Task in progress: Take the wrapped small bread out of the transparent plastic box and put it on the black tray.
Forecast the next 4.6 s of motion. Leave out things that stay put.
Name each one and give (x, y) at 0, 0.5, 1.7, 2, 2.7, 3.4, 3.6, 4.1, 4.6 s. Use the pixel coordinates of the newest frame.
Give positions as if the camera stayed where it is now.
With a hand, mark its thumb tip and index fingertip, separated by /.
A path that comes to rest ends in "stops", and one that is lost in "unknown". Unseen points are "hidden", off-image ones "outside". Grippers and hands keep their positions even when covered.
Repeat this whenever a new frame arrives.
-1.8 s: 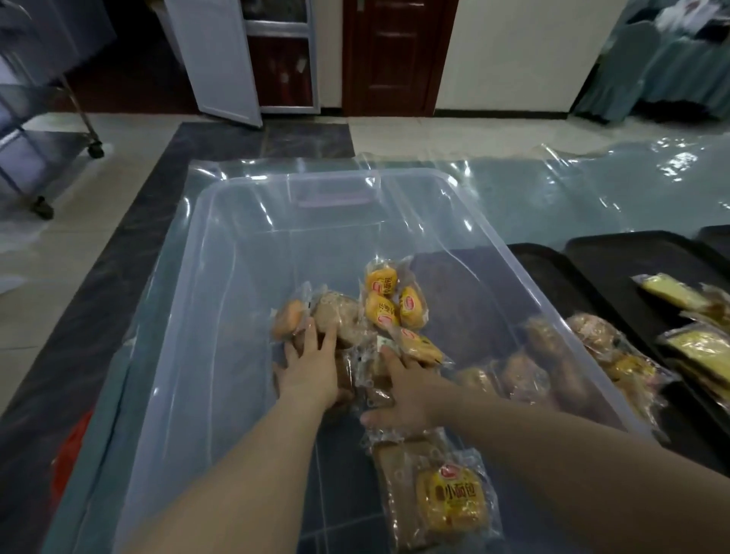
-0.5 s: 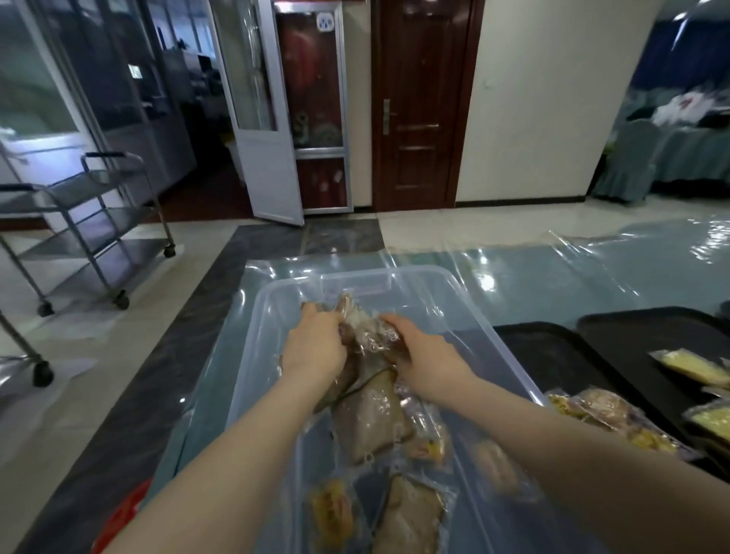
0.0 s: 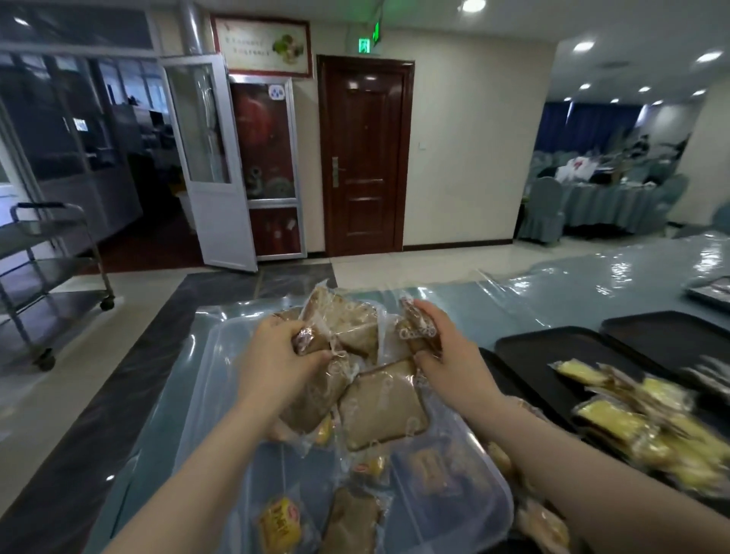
bunch of wrapped brown bread slices: (356, 368) (611, 373) outside outside outside outside stops
left hand: (334, 352)/(323, 345) (573, 352)/(569, 343) outside/(710, 360) outside/(727, 383) outside/(706, 348) outside/(696, 357) (729, 401)/(693, 366) (614, 404)/(602, 361) (406, 400)/(392, 364)
right hand: (414, 350)/(411, 299) (666, 362)/(673, 306) outside outside outside outside (725, 397)/(705, 371) (613, 403)/(595, 371) (441, 381)/(428, 365)

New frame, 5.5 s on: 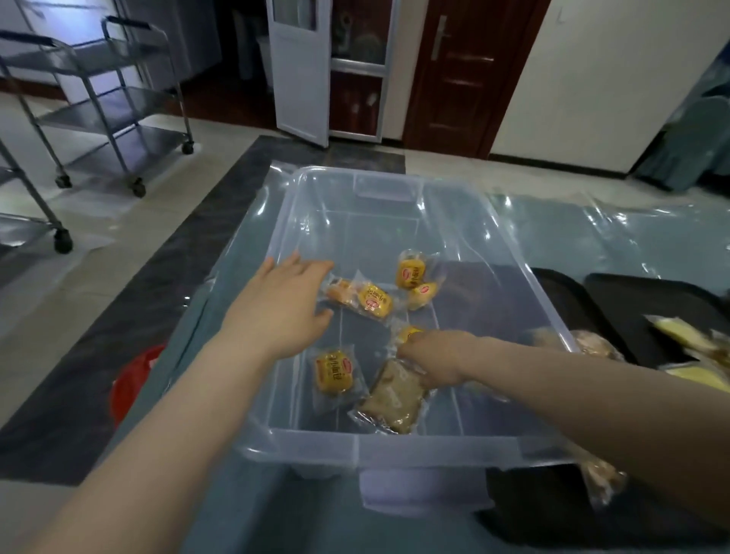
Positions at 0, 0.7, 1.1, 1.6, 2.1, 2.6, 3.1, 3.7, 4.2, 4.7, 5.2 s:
single wrapped brown bread slice: (394, 396) (387, 348) (416, 306) (591, 260) outside outside outside outside outside hidden hidden
left hand: (331, 302)/(333, 249) (328, 300)/(328, 249) (342, 306)/(351, 251) (624, 282)/(626, 203) outside outside outside outside outside (567, 335)/(574, 287) (395, 336)/(390, 282)
right hand: (417, 376)/(402, 357) (391, 356)/(393, 327) (436, 304)/(434, 287) (631, 288)/(653, 267) outside outside outside outside outside (634, 299)/(647, 270) (433, 263)/(421, 242)

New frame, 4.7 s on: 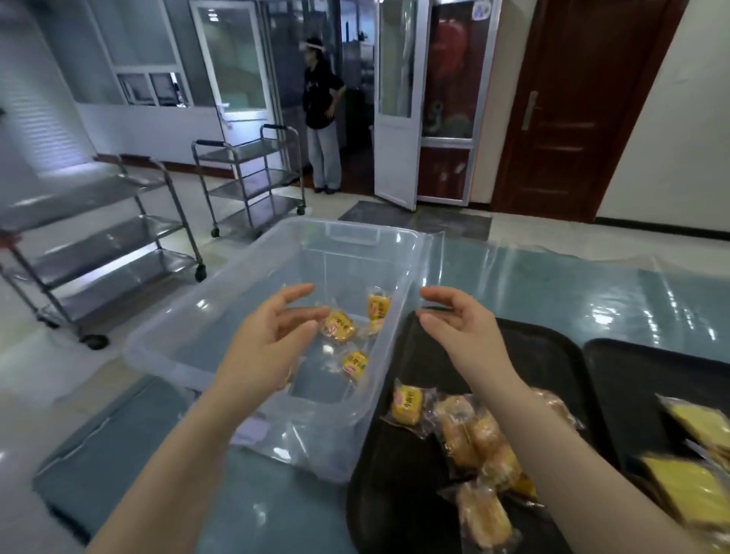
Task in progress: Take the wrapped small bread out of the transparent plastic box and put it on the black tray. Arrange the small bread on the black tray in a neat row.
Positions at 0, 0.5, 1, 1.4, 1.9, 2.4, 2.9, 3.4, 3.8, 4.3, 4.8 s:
bunch of small yellow wrapped buns: (336, 326) (336, 326) (336, 326) (336, 326) (331, 326) (330, 321) (323, 275) (336, 204) (441, 238) (533, 371) (489, 410)
handful of small yellow wrapped buns: (378, 312) (378, 312) (378, 312) (376, 332) (374, 323) (376, 336) (368, 296) (402, 231) (503, 273) (579, 396) (542, 416)
left hand: (313, 321)/(316, 286) (283, 334)/(303, 298) (265, 392)/(320, 356) (300, 368)/(328, 342) (324, 354)/(341, 307) (323, 332)/(319, 315) (317, 285)/(306, 276) (342, 225)/(322, 210) (447, 264)/(423, 245) (536, 398)/(517, 374) (526, 456)/(472, 384)
right hand: (420, 316)/(420, 290) (328, 285)/(333, 270) (363, 351)/(359, 311) (362, 362)/(368, 330) (361, 342)/(356, 290) (365, 336)/(371, 321) (357, 298)/(364, 287) (361, 232)/(385, 220) (461, 273)/(490, 256) (557, 400)/(572, 376) (523, 450)/(535, 397)

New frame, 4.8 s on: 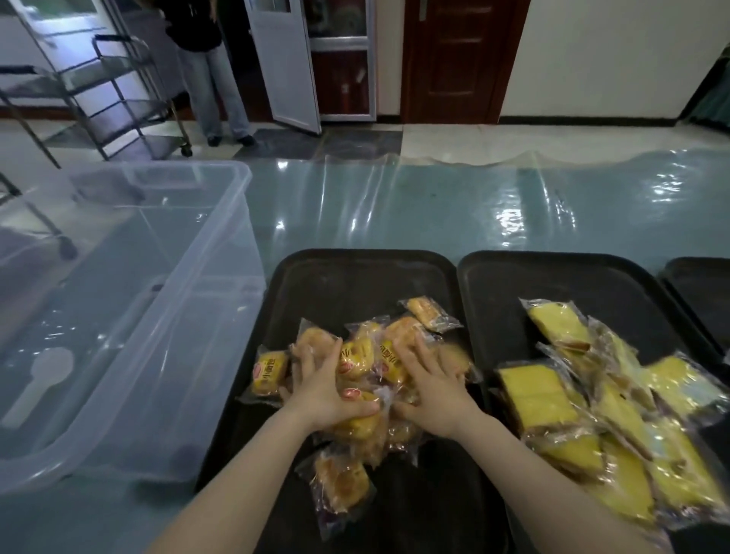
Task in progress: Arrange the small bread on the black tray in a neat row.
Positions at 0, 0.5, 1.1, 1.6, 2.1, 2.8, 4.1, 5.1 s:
small yellow wrapped bun: (316, 342) (316, 342) (316, 342) (316, 342) (310, 311) (323, 269) (323, 267) (316, 266)
small yellow wrapped bun: hidden (398, 324) (398, 324) (398, 324) (388, 307) (372, 267) stops
left hand: (380, 408)/(335, 336) (367, 391)/(328, 336) (341, 472)/(311, 391) (321, 385)/(307, 348) (324, 343)/(325, 308) (306, 254)/(308, 258) (318, 278)/(341, 267) (324, 290)/(341, 264)
right hand: (386, 396)/(396, 337) (378, 379)/(386, 322) (385, 405)/(386, 384) (401, 363)/(397, 346) (378, 326)/(379, 300) (389, 259)/(385, 253) (372, 287)/(357, 269) (369, 294)/(355, 263)

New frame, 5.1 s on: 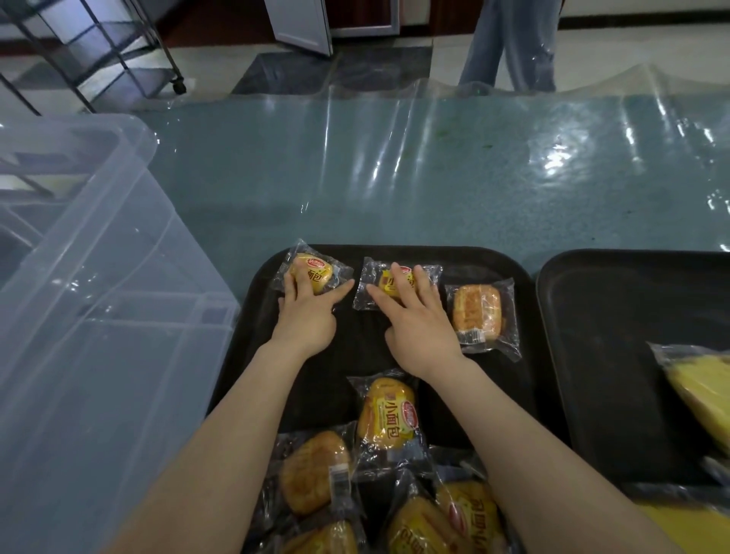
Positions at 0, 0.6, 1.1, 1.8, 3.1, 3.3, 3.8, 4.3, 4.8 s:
small yellow wrapped bun: (478, 312) (486, 311) (469, 310) (385, 383) (468, 318) (472, 302) (466, 275) stops
small yellow wrapped bun: (388, 414) (388, 414) (388, 414) (388, 414) (388, 414) (388, 414) (388, 414) (385, 413) (386, 389)
left hand: (324, 311)/(347, 270) (326, 323)/(335, 266) (312, 401)/(295, 345) (385, 408)/(385, 396) (341, 325)/(338, 293) (347, 313)/(336, 276) (355, 305)/(338, 266) (337, 362)/(329, 316) (254, 487)/(259, 439)
right hand: (390, 321)/(369, 274) (431, 322)/(423, 283) (494, 354)/(492, 340) (427, 385)/(429, 337) (464, 353)/(449, 314) (451, 349)/(449, 300) (436, 326)/(433, 293) (385, 402)/(406, 377) (382, 433)/(369, 374)

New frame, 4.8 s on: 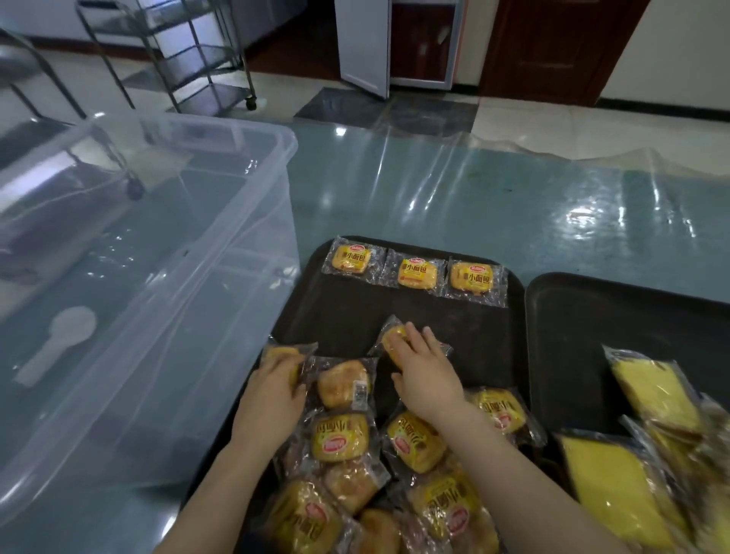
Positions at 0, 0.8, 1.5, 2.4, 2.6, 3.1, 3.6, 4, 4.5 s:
small yellow wrapped bun: (283, 363) (308, 341) (347, 307) (343, 291) stops
small yellow wrapped bun: (401, 340) (431, 341) (410, 312) (399, 303) stops
small yellow wrapped bun: (343, 384) (343, 384) (343, 384) (343, 384) (343, 384) (357, 370) (344, 378) (422, 331) (464, 339)
small yellow wrapped bun: (340, 437) (340, 437) (340, 437) (340, 437) (340, 437) (340, 437) (340, 437) (327, 411) (327, 372)
left hand: (302, 380)/(310, 350) (320, 360)/(308, 321) (361, 337)/(365, 296) (370, 326)/(364, 283) (350, 342)/(342, 300) (318, 412)/(296, 358) (308, 411)/(316, 397) (290, 373)/(298, 392) (290, 341)/(306, 352)
right hand: (394, 368)/(391, 327) (408, 374)/(418, 327) (382, 352)/(387, 307) (380, 341)/(378, 303) (385, 348)/(384, 318) (370, 384)/(363, 359) (368, 398)/(346, 353) (441, 346)/(440, 314) (480, 359)/(469, 334)

